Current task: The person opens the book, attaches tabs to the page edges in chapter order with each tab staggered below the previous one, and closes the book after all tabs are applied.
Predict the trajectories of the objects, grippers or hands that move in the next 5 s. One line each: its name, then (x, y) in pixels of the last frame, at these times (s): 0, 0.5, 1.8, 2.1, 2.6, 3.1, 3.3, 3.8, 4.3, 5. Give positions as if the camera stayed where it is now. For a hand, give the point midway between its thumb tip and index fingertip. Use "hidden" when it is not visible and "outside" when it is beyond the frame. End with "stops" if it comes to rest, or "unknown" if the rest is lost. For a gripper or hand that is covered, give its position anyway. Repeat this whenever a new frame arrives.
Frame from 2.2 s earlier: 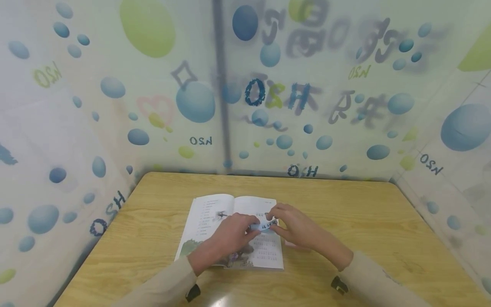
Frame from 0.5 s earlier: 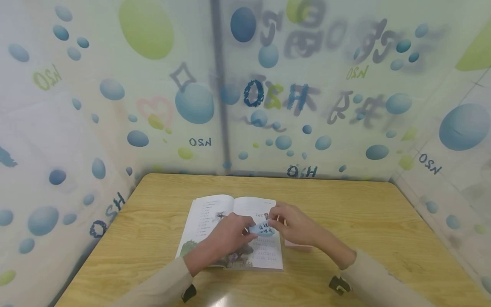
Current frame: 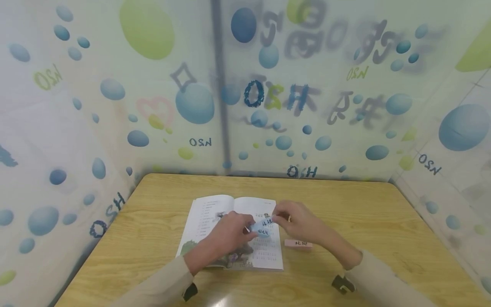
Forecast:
single blue sticky tab: (263, 223) (285, 201) (293, 209) (293, 210) (292, 210) (291, 211) (290, 211) (289, 212) (287, 218) (287, 220)
blue sticky tab pad: (260, 232) (262, 243) (281, 279) stops
left hand: (252, 233) (255, 243) (272, 280) (271, 277) (263, 264) (252, 257) (252, 258) (253, 257) (252, 256) (261, 238)
right hand: (269, 219) (290, 204) (296, 213) (296, 213) (294, 213) (294, 214) (293, 214) (291, 215) (290, 220) (289, 222)

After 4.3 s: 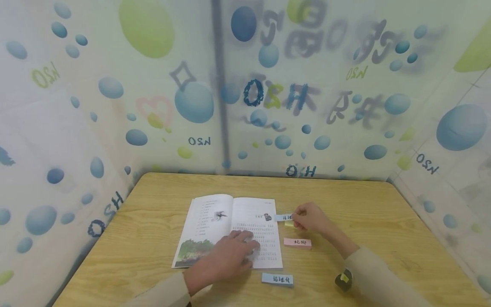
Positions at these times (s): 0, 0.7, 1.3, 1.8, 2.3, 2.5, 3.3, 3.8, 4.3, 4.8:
left hand: (252, 256) (260, 237) (268, 225) (269, 222) (268, 221) (267, 221) (265, 224) (254, 234) (246, 241) (240, 245)
right hand: (289, 219) (288, 221) (289, 222) (289, 221) (288, 222) (288, 222) (291, 218) (278, 222) (264, 259) (266, 262)

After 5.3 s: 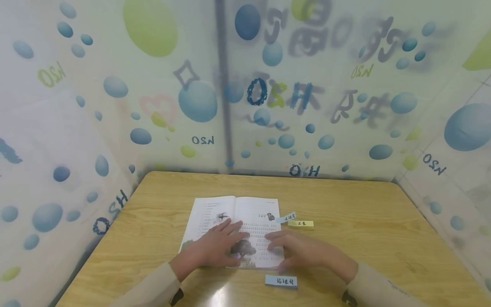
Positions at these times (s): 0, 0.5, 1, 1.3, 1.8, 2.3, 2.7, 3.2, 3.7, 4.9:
right hand: (269, 260) (269, 254) (267, 242) (271, 234) (284, 241) (268, 254) (268, 255) (268, 257) stops

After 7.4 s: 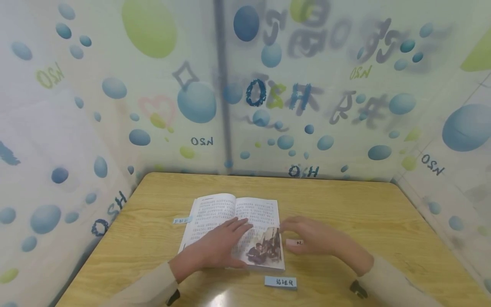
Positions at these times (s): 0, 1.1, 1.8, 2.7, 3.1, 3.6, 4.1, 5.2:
left hand: (246, 245) (238, 240) (228, 224) (223, 212) (218, 216) (214, 225) (215, 231) (225, 242)
right hand: (279, 240) (279, 252) (276, 252) (276, 252) (276, 252) (276, 252) (276, 253) (268, 260)

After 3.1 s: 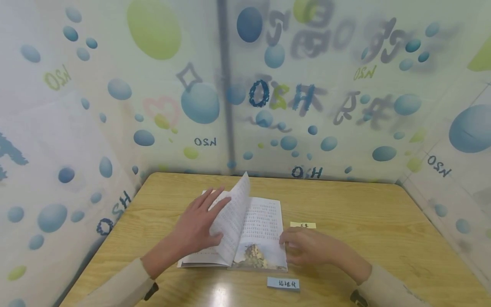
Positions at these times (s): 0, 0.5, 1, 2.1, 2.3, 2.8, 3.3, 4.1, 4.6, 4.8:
left hand: (221, 216) (216, 225) (217, 231) (227, 242) (229, 243) (229, 240) (231, 242) (253, 253) (242, 245) (239, 242)
right hand: (278, 253) (279, 253) (278, 254) (271, 261) (272, 261) (271, 259) (271, 256) (270, 244) (281, 234) (283, 234)

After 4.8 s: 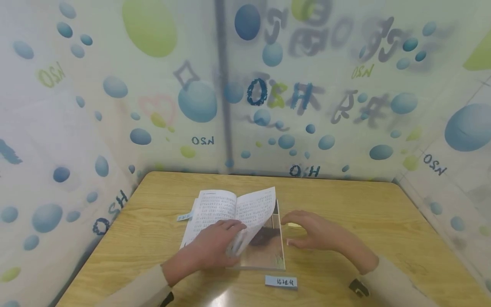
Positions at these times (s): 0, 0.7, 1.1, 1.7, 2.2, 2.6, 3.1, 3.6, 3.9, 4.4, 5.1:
left hand: (237, 241) (223, 219) (223, 213) (231, 218) (227, 218) (233, 230) (233, 237) (231, 239) (227, 239) (225, 239) (224, 233)
right hand: (281, 233) (281, 235) (279, 237) (276, 242) (276, 242) (276, 242) (278, 242) (278, 243) (276, 248) (271, 261) (269, 261)

